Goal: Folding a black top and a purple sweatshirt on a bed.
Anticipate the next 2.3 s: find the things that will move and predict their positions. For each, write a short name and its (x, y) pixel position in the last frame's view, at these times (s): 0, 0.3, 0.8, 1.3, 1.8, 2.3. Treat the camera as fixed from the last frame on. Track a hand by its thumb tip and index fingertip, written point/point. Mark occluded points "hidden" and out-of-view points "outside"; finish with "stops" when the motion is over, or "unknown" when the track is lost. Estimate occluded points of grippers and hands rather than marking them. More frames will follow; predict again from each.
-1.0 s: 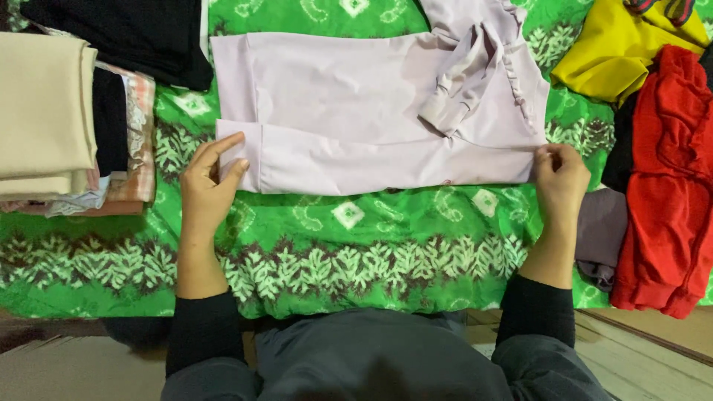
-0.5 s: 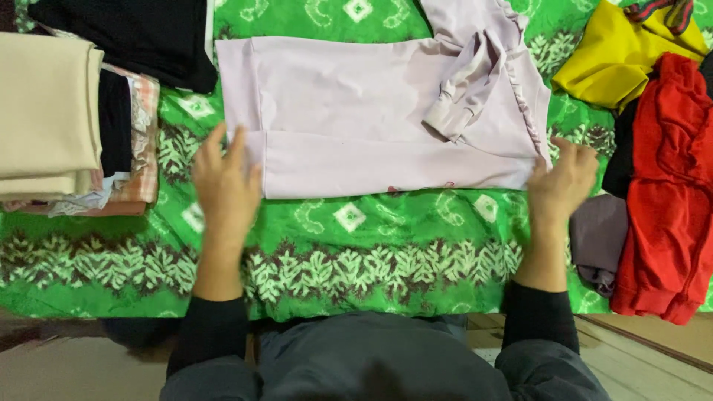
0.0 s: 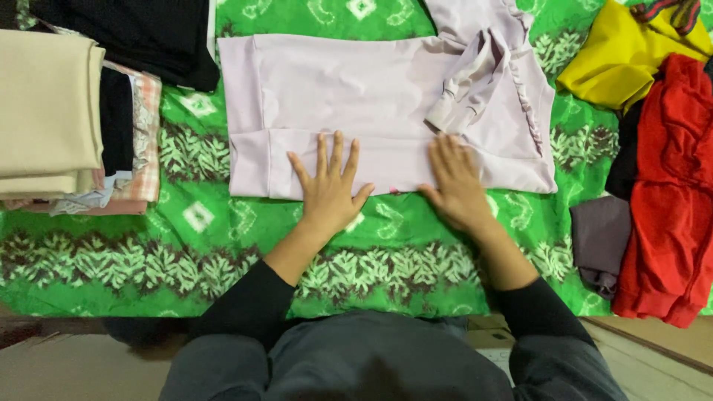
left hand: (372, 185)/(354, 141) (325, 184)/(285, 139) (361, 164)/(344, 123) (324, 149)/(290, 108) (294, 141)/(251, 100) (324, 145)/(294, 96)
right hand: (416, 188)/(431, 146) (491, 172)/(514, 141) (357, 172)/(364, 132) (359, 172)/(366, 131) (366, 173)/(376, 128) (462, 140)/(490, 105)

